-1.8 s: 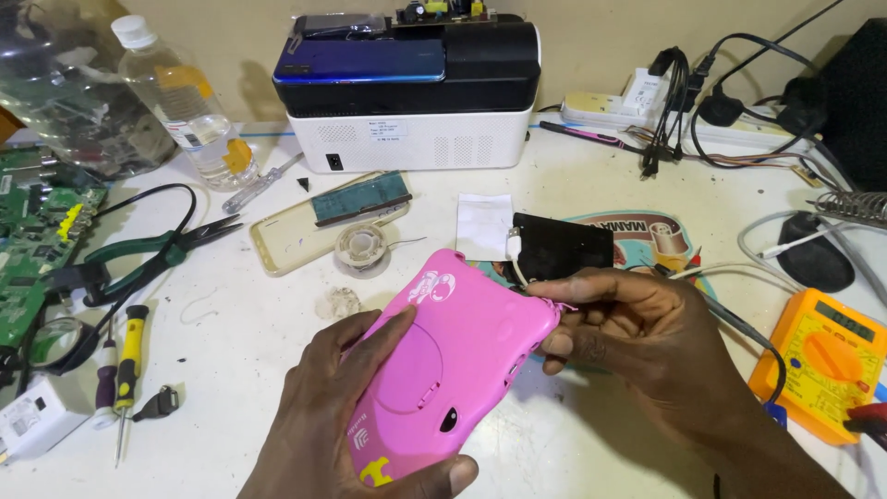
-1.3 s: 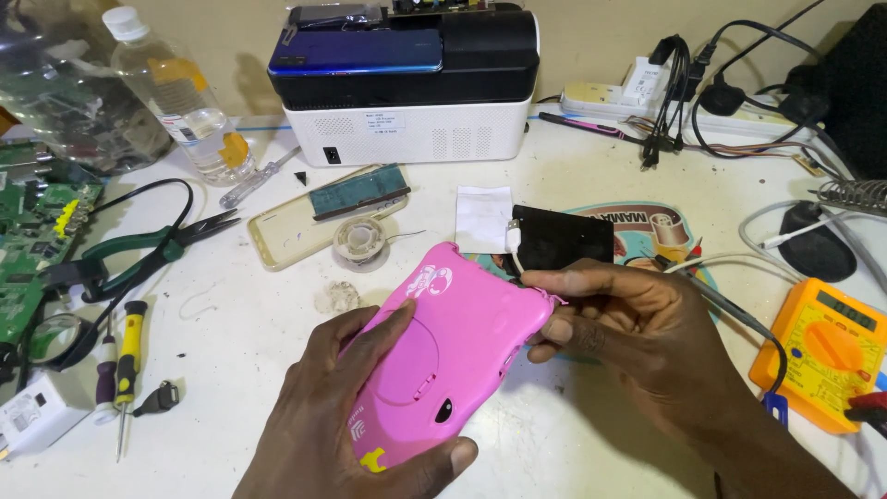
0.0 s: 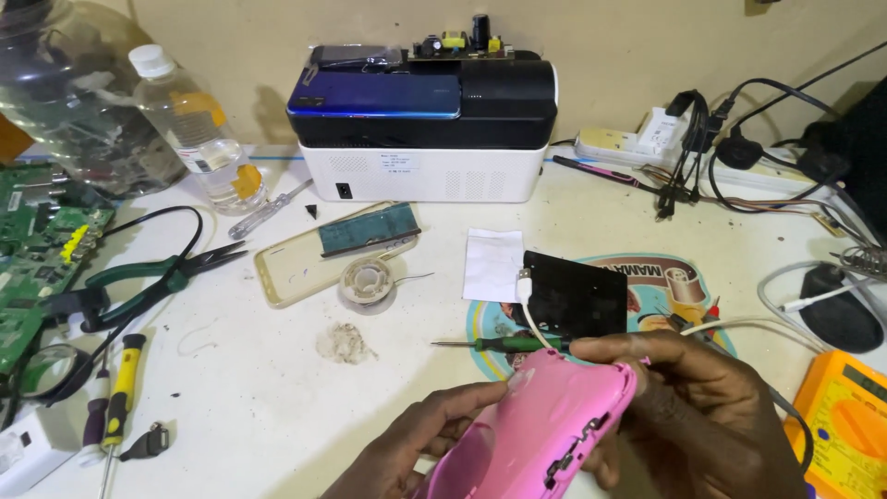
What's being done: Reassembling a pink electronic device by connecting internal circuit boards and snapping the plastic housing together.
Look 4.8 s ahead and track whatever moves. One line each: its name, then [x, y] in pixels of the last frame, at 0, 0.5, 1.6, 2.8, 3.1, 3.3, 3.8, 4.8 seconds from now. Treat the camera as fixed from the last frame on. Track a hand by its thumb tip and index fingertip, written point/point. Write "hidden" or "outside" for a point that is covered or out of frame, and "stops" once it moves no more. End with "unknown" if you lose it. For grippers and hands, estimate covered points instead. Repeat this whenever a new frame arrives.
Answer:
pink tablet body with screen and blue circuit board: [557, 437] [531, 414] [549, 415] [537, 400] [485, 426] [481, 429] [501, 436] [506, 437]
pink plastic back cover: [529, 437] [503, 411] [516, 414] [499, 402] [471, 432] [467, 434] [448, 496] outside
small pink plastic button strip: [642, 360] hidden hidden hidden [573, 424] [580, 422] [601, 404] [583, 392]
left hand: [472, 434]/[501, 386] [450, 423]/[483, 365] [467, 414]/[488, 351] [478, 391]/[352, 325] [409, 450]/[342, 344] [447, 408]/[377, 335] [426, 453]/[424, 444] [414, 491]/[415, 448]
right hand: [626, 383]/[579, 349] [568, 409]/[557, 300] [557, 459]/[565, 311] unknown

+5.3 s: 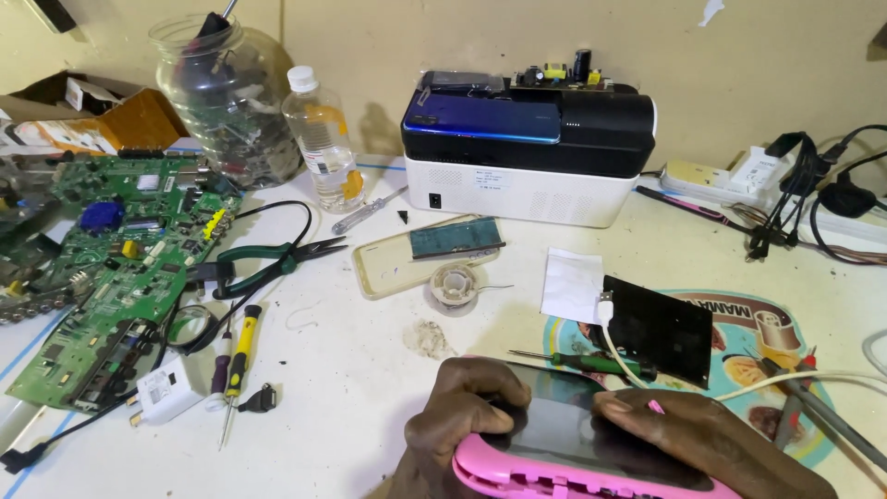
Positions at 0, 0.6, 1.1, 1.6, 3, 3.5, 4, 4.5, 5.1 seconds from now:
pink tablet body with screen and blue circuit board: [575, 437] [574, 428] [583, 436] [608, 423] [590, 377] [523, 346] [418, 308] [397, 311] [453, 388]
pink plastic back cover: [534, 492] [567, 482] [570, 487] [592, 478] [592, 452] [564, 449] [557, 444] [542, 415] [581, 482]
small pink plastic button strip: [656, 408] [664, 405] [676, 410] [697, 389] hidden [694, 399] [754, 451] [689, 426] [633, 406]
left hand: [502, 425]/[504, 424] [483, 459]/[499, 427] [497, 494]/[534, 423] [502, 483]/[544, 403] [555, 494]/[558, 406] [379, 377]/[502, 337] [381, 292]/[379, 251] [370, 287]/[368, 251] [441, 351]/[453, 323]
right hand: outside/[607, 398] outside/[619, 401] outside/[615, 405] [743, 472]/[634, 383] [770, 407]/[715, 362] [653, 447]/[636, 424] outside/[685, 480] [671, 482]/[635, 482] [644, 419]/[611, 370]

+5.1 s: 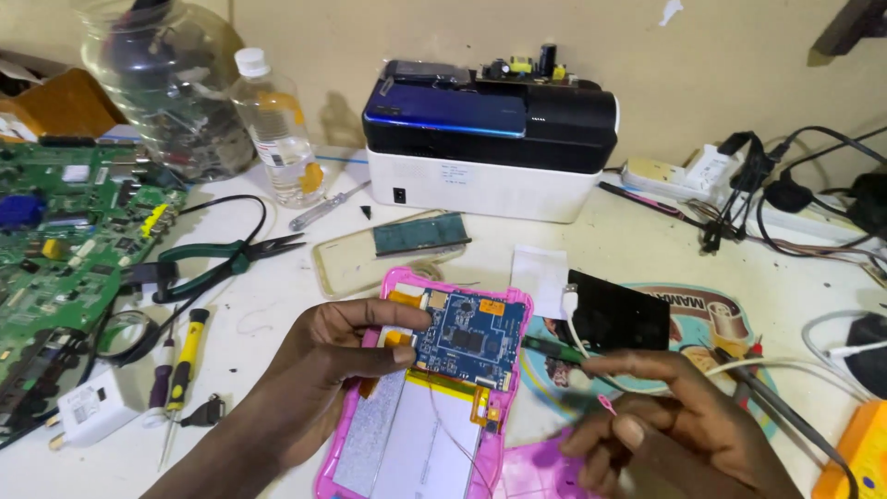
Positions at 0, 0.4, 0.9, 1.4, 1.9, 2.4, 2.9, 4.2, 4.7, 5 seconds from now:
pink tablet body with screen and blue circuit board: [427, 395] [447, 437] [449, 428] [459, 418] [459, 417] [457, 422] [460, 421] [481, 436] [484, 442] [487, 444]
small pink plastic button strip: [607, 405] [607, 398] [587, 383] [570, 412] [570, 410] [573, 396] [572, 380] [577, 370] hidden hidden
left hand: [415, 358]/[427, 327] [459, 387]/[458, 366] [456, 386]/[448, 363] [464, 385]/[453, 364] [464, 388]/[453, 365] [462, 389]/[454, 365] [459, 391]/[451, 371] [470, 411]/[460, 396] [472, 415]/[464, 399] [475, 421]/[464, 402]
right hand: [618, 418]/[584, 369] [613, 408]/[575, 393] [612, 379]/[589, 367] [584, 421]/[580, 394] [586, 419]/[584, 398] [590, 407]/[586, 385] [591, 400]/[591, 381] [582, 379]/[585, 375] [584, 412]/[575, 372] [623, 488]/[585, 379]

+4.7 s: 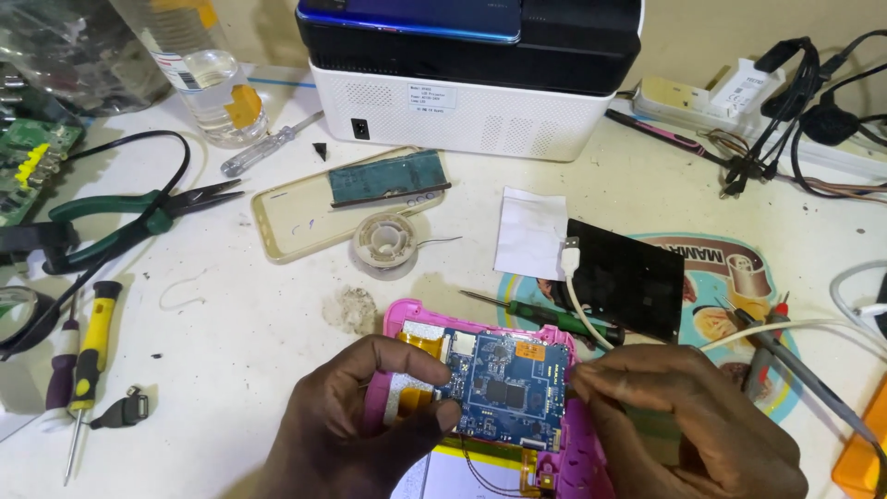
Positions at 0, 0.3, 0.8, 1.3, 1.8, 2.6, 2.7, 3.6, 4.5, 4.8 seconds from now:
pink tablet body with screen and blue circuit board: [468, 444] [471, 443] [474, 441] [468, 438] [464, 437] [470, 436] [471, 435] [471, 438] [468, 447] [444, 428]
small pink plastic button strip: hidden hidden hidden hidden [568, 369] [595, 355] [594, 355] [586, 357] [584, 367] [579, 370]
left hand: [454, 406]/[444, 385] [458, 411]/[445, 388] [460, 415]/[448, 386] [456, 405]/[443, 382] [451, 400]/[443, 378] [453, 404]/[443, 378] [453, 403]/[444, 378] [459, 404]/[442, 380] [455, 416]/[455, 387] [448, 383]/[442, 346]
right hand: [594, 410]/[584, 362] outside/[593, 360] [612, 477]/[599, 364] [576, 374]/[572, 360] [581, 372]/[579, 360] [609, 369]/[586, 320] [610, 368]/[584, 335] [605, 370]/[590, 339] [609, 369]/[595, 356] [604, 374]/[596, 364]

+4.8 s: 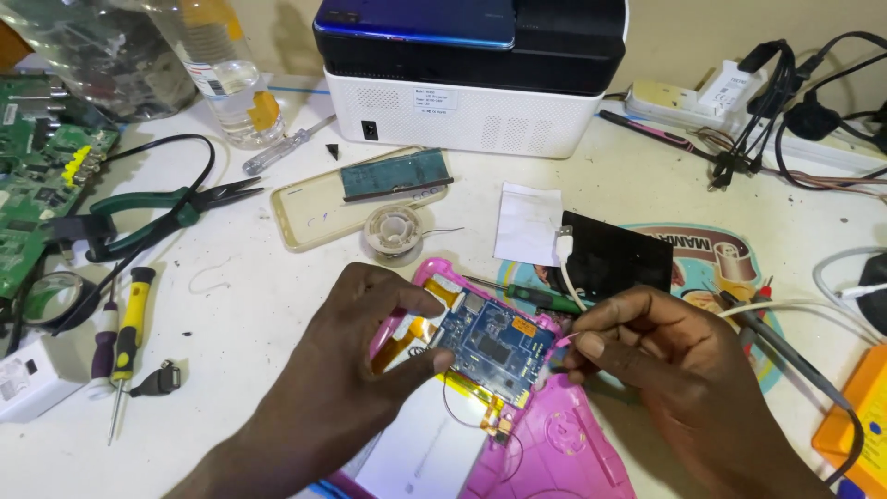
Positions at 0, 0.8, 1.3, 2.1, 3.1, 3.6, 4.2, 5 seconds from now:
pink tablet body with screen and blue circuit board: [441, 388] [433, 386] [416, 355] stops
small pink plastic button strip: [565, 341] [580, 328] [549, 361] [527, 395] [539, 386] hidden hidden hidden
left hand: [445, 351]/[440, 320] [509, 435]/[512, 343] [558, 436]/[544, 366] [557, 422]/[540, 399] [514, 383]/[520, 386] [506, 352]/[511, 360] [525, 357]/[517, 369] [513, 360]/[514, 359]
right hand: [588, 344]/[581, 336] [607, 337]/[604, 321] [568, 366]/[573, 351] [549, 390]/[560, 385] [553, 394]/[541, 394] [553, 356]/[551, 357] [552, 359]/[541, 350] [554, 363]/[532, 349]

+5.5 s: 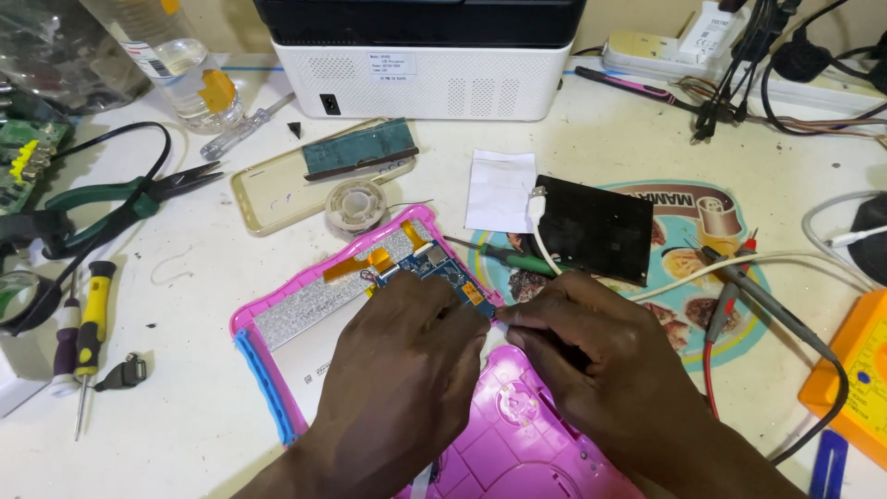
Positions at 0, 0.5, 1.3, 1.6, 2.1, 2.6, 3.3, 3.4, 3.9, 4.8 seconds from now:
left hand: [475, 336]/[466, 350] [481, 338]/[481, 318] [471, 327]/[477, 331] [469, 329]/[475, 335] [476, 327]/[475, 326] [452, 353]/[465, 352] [408, 304]/[386, 252] [410, 306]/[387, 254] [409, 306]/[388, 251] [463, 347]/[469, 309]
right hand: [514, 336]/[496, 320] [513, 335]/[498, 320] [514, 329]/[502, 321] [515, 333]/[501, 319] [522, 317]/[513, 315] [509, 328]/[498, 314] [490, 334]/[505, 318] [490, 333]/[502, 318] [491, 336]/[509, 324] [531, 323]/[533, 337]

